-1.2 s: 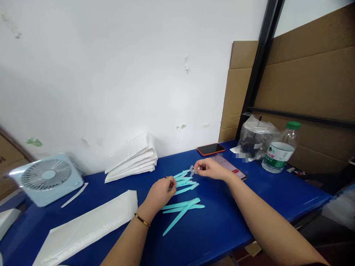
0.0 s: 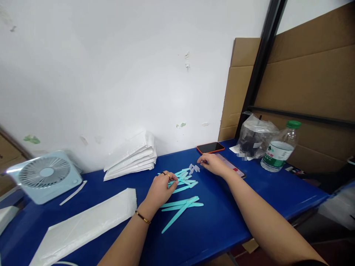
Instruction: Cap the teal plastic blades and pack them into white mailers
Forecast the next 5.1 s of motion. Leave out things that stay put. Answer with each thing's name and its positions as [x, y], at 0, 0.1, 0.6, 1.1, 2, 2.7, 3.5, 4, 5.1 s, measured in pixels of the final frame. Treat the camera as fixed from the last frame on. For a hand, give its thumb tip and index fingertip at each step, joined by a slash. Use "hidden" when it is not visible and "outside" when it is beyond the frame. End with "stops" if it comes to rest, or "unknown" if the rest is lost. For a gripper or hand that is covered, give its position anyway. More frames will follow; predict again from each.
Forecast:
left hand: [177, 182]/[177, 182] [185, 195]/[180, 192] [180, 198]/[180, 200] [175, 182]/[175, 185] [171, 179]/[171, 182] [173, 178]/[176, 179] [181, 200]/[180, 201] [176, 178]/[175, 182] [177, 178]/[176, 182]
right hand: [202, 163]/[198, 163] [203, 166]/[195, 165] [201, 173]/[202, 171] [195, 176]/[194, 172] [189, 193]/[186, 195] [190, 174]/[188, 175] [201, 170]/[200, 170] [196, 160]/[196, 159] [188, 166]/[190, 171]

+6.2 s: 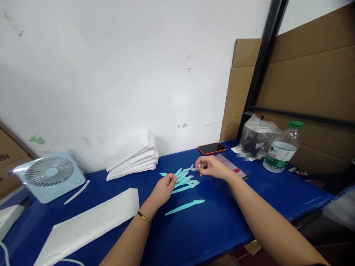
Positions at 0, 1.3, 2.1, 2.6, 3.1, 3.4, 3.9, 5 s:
bunch of teal plastic blades: [184, 180] [184, 180] [184, 180] [184, 180] [184, 180] [184, 180] [184, 180] [176, 185]
teal plastic blade: [185, 207] [190, 204] [189, 201] [191, 207] [189, 207] [177, 188] [174, 178] hidden
clear plastic blade cap: hidden [198, 170] [202, 216] [207, 264] outside [210, 175] [190, 166] hidden
left hand: [177, 177]/[176, 185] [189, 210]/[186, 207] [188, 205]/[185, 205] [188, 207]/[185, 205] [188, 204]/[186, 203] [185, 186]/[185, 187] [174, 175]/[175, 181] [180, 197]/[172, 173]
right hand: [200, 170]/[197, 169] [204, 172]/[201, 172] [258, 228]/[253, 229] outside [243, 263]/[237, 254] [214, 174]/[212, 170] [193, 163]/[195, 166] [190, 195]/[182, 173]

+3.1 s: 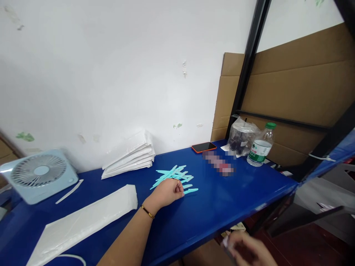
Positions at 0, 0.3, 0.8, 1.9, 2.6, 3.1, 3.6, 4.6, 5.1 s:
white padded mailer: [86, 222] [86, 222] [86, 222] [86, 222] [86, 222] [86, 222] [86, 222] [112, 201] [159, 190]
bunch of teal plastic blades: [173, 176] [173, 176] [173, 176] [175, 176] [175, 174] [169, 171] [180, 161] [199, 165] [206, 166]
teal plastic blade: [186, 192] [177, 177] [173, 171] hidden hidden hidden hidden hidden hidden
clear plastic blade cap: [226, 241] [203, 167] [185, 161] hidden hidden hidden hidden hidden hidden
left hand: [184, 194]/[182, 194] [181, 178]/[181, 179] [171, 169]/[172, 175] [177, 189]/[168, 169] [173, 181]/[172, 176] [178, 174]/[176, 170] [184, 177]/[181, 177] [117, 200]/[123, 191] [179, 188]/[166, 158]
right hand: [230, 235]/[226, 230] [207, 165]/[205, 163] [189, 158]/[190, 161] [185, 187]/[178, 168] [181, 180]/[174, 169] [161, 164]/[158, 154] [174, 159]/[173, 160] [190, 157]/[190, 164] [192, 155]/[194, 162]

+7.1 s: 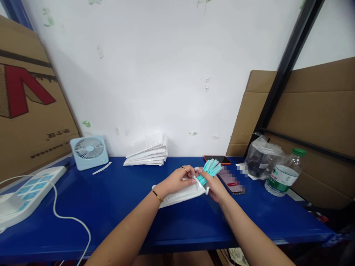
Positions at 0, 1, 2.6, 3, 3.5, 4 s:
white padded mailer: [180, 192] [181, 173] [205, 169] [189, 161] [186, 158] [186, 158]
white padded mailer: hidden hidden [147, 144] [147, 144] [148, 142] [132, 144]
left hand: [195, 185]/[195, 174] [182, 174]/[189, 164] unknown
right hand: [200, 169]/[198, 172] [196, 157]/[190, 150] [224, 165]/[222, 166] [202, 157]/[202, 158] [162, 133]/[168, 137] [140, 139]/[141, 139]

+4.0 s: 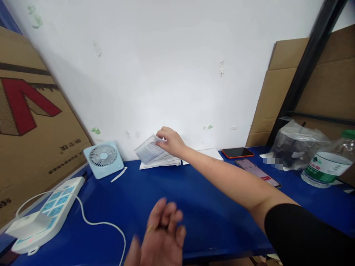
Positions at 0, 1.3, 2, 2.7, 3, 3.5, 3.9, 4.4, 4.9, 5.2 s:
white padded mailer: [151, 149] [188, 168] [155, 162] [194, 157] [168, 148] [151, 174] [140, 191] stops
bunch of teal plastic blades: hidden [238, 194] [222, 185] [218, 191] stops
teal plastic blade: hidden hidden hidden [149, 194] [149, 194] [176, 190] [197, 186] [204, 165] [206, 171] [206, 171]
left hand: [140, 228]/[157, 208] [204, 167]/[183, 153] [178, 162]/[158, 148] [188, 170]/[190, 154] [174, 150]/[171, 144] unknown
right hand: [157, 141]/[158, 141] [214, 174]/[214, 182] [221, 167]/[225, 176] [211, 175]/[211, 178] [212, 175]/[212, 177] [215, 174]/[211, 176] [213, 180]/[209, 180] [215, 165]/[212, 165] [218, 175]/[216, 173] [214, 178]/[214, 176]

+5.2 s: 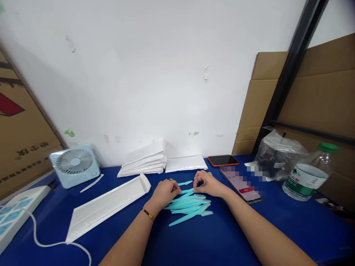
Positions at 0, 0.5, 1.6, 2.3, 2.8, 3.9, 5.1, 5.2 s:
left hand: [181, 191]/[179, 192] [182, 190]/[181, 187] [183, 199]/[181, 200] [181, 198]/[179, 195] [177, 193]/[174, 191] [186, 206]/[183, 206] [179, 196]/[176, 197] [177, 194]/[174, 194]
right hand: [194, 191]/[195, 189] [202, 188]/[202, 185] [200, 195]/[202, 195] [202, 195]/[203, 193] [202, 187]/[206, 188] [207, 206]/[207, 204] [204, 197]/[207, 195] [204, 190]/[207, 189]

